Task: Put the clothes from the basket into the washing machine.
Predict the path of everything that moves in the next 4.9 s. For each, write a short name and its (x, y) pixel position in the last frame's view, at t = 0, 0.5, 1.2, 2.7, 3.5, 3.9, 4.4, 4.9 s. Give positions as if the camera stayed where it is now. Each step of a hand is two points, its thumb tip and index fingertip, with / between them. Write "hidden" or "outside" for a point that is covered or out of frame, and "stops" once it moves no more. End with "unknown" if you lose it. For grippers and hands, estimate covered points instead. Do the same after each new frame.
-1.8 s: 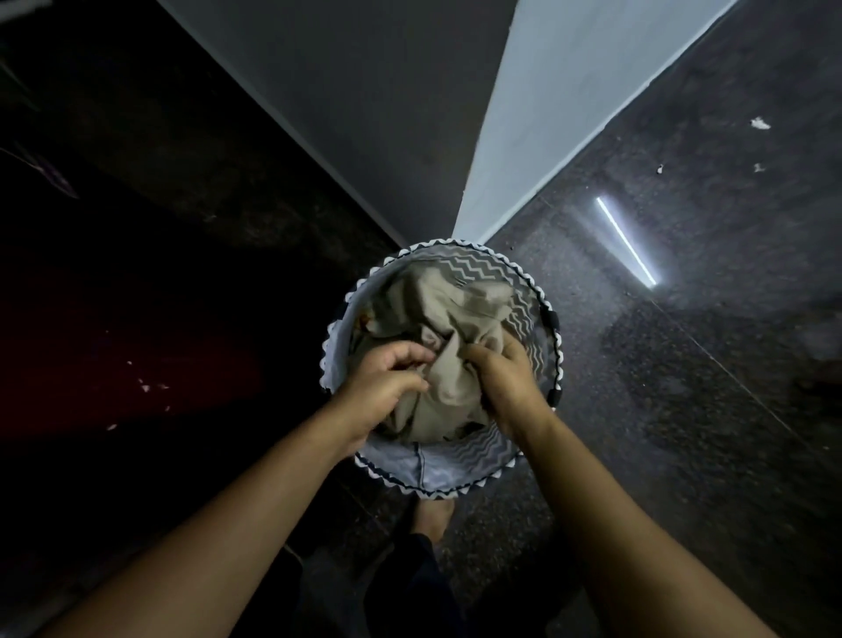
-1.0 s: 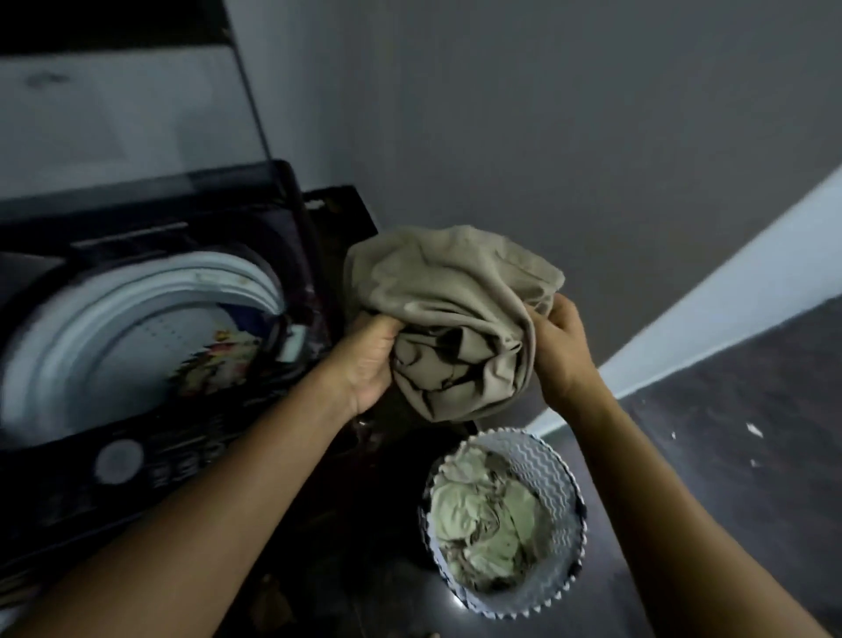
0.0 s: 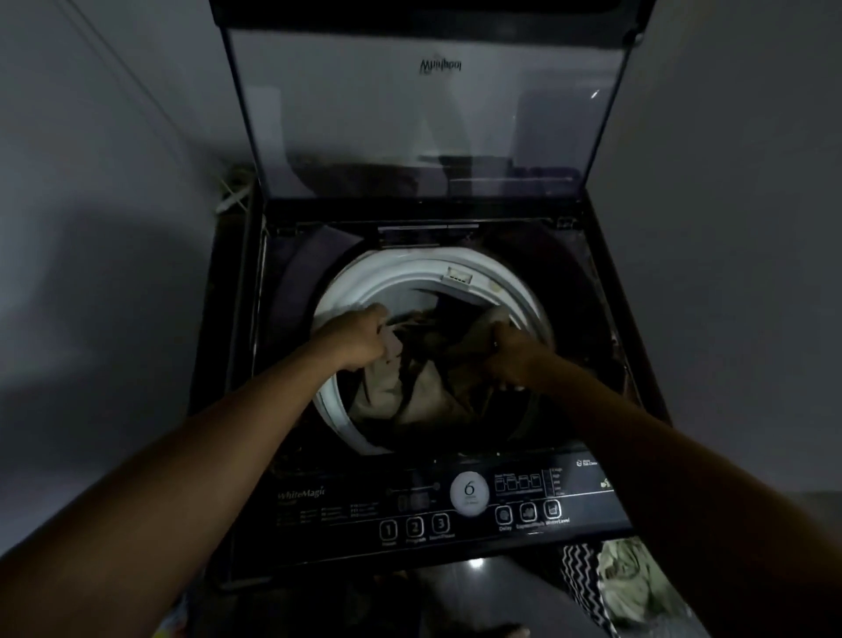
pale green floral sheet: (638, 579) (638, 579) (638, 579) (672, 575) (764, 626) outside outside outside
left hand: (385, 348)/(388, 323) (435, 327)/(441, 306) outside (683, 591)/(677, 584) (791, 596)/(791, 592) outside outside outside
right hand: (481, 364)/(486, 350) (480, 328)/(486, 311) (834, 500)/(825, 485) (675, 581)/(660, 572) (756, 618)/(780, 564) outside outside outside

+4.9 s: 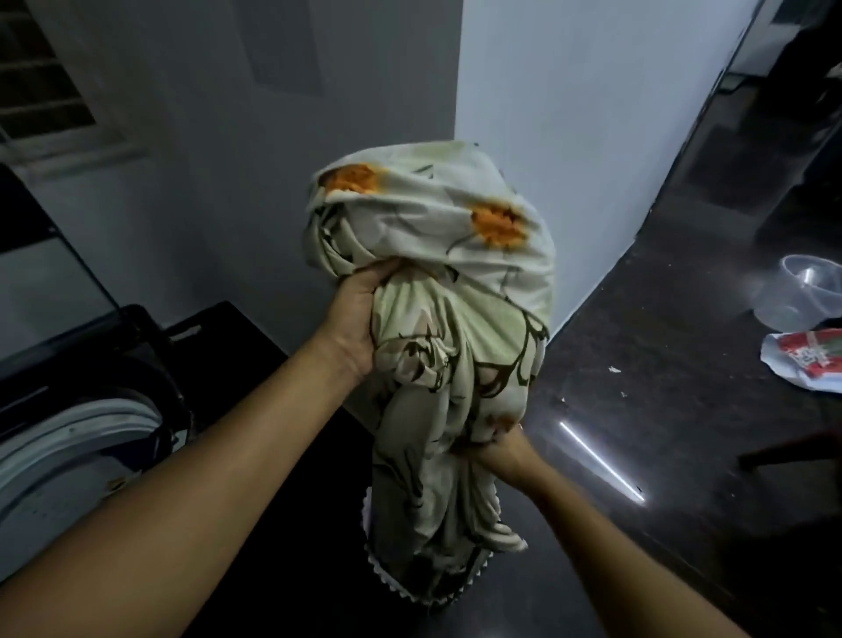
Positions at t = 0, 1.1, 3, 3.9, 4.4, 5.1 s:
pale green floral sheet: (441, 329) (431, 327) outside (24, 509) (100, 521) (87, 537)
left hand: (407, 264)/(429, 259) (428, 382)/(386, 312) outside (39, 515)/(16, 472) (95, 581)/(102, 565) (106, 527)/(100, 526)
right hand: (446, 446)/(461, 401) (481, 215)/(443, 216) (22, 411)/(55, 397) (48, 504)/(64, 451) (156, 529)/(178, 511) (103, 517)/(115, 501)

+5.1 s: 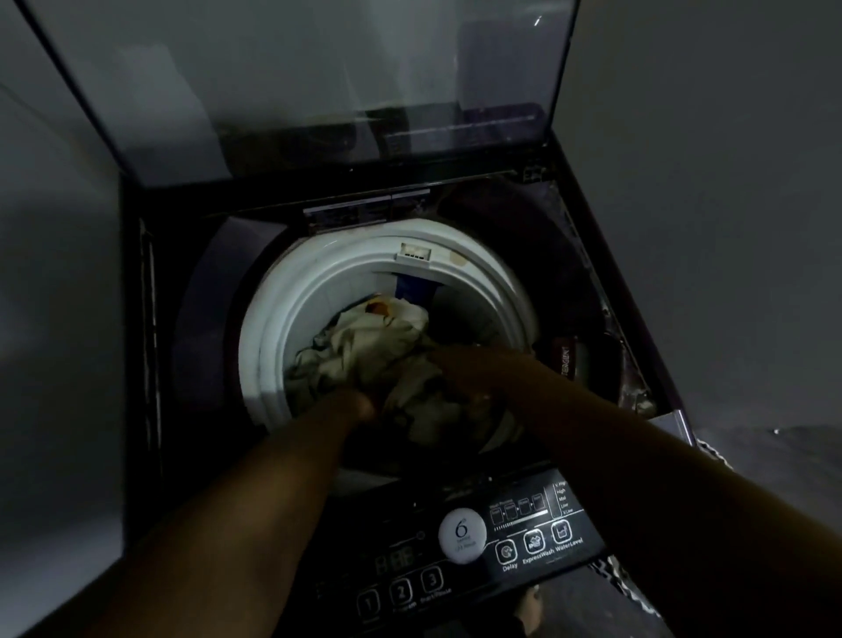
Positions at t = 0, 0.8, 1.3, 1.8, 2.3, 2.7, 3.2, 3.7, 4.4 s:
large khaki garment: (634, 518) (634, 518) (634, 518) (634, 518) (641, 510) (662, 533) (697, 523) outside outside
left hand: (392, 364)/(374, 350) (582, 299)/(577, 259) (831, 480)/(809, 448) (660, 528)/(638, 499) (649, 522)/(647, 510) (646, 489)/(614, 489) (698, 485)/(679, 474) outside outside
right hand: (434, 383)/(430, 358) (633, 300)/(615, 274) outside/(822, 471) (687, 548)/(676, 524) (635, 559)/(637, 527) (698, 556)/(686, 544) (776, 548)/(768, 535) outside outside

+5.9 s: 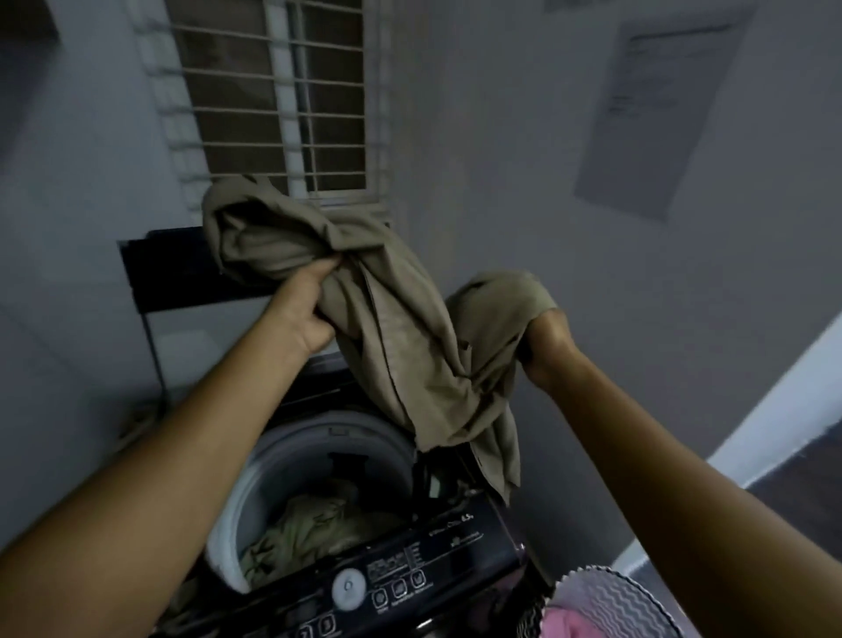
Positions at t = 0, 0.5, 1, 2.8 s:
large khaki garment: (401, 335) (350, 387) (309, 428) (325, 516)

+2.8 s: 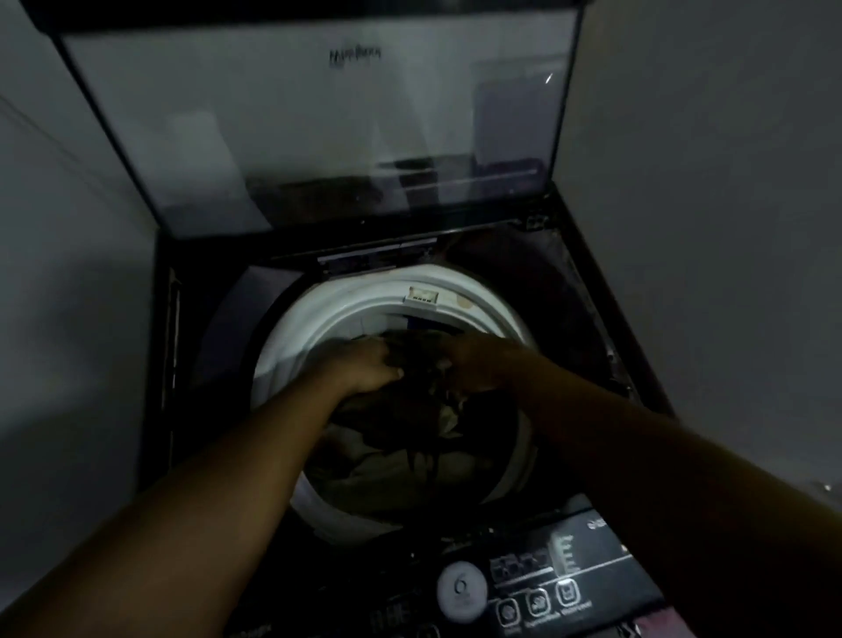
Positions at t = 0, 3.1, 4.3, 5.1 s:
large khaki garment: (408, 414) hidden hidden (390, 467)
pink satin cloth: (662, 625) (708, 617) hidden hidden
left hand: (412, 376)/(401, 354) (695, 596)/(697, 565) unknown
right hand: (435, 382)/(422, 349) (758, 635)/(767, 618) outside unknown

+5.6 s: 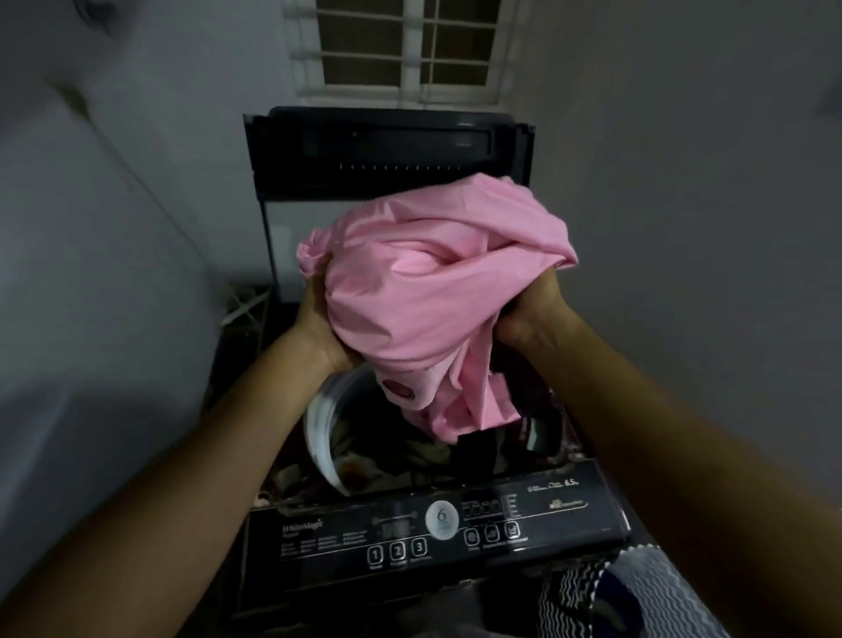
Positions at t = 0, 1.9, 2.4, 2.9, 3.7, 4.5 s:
pink satin cloth: (434, 289) hidden hidden (411, 428) (481, 449) (481, 449)

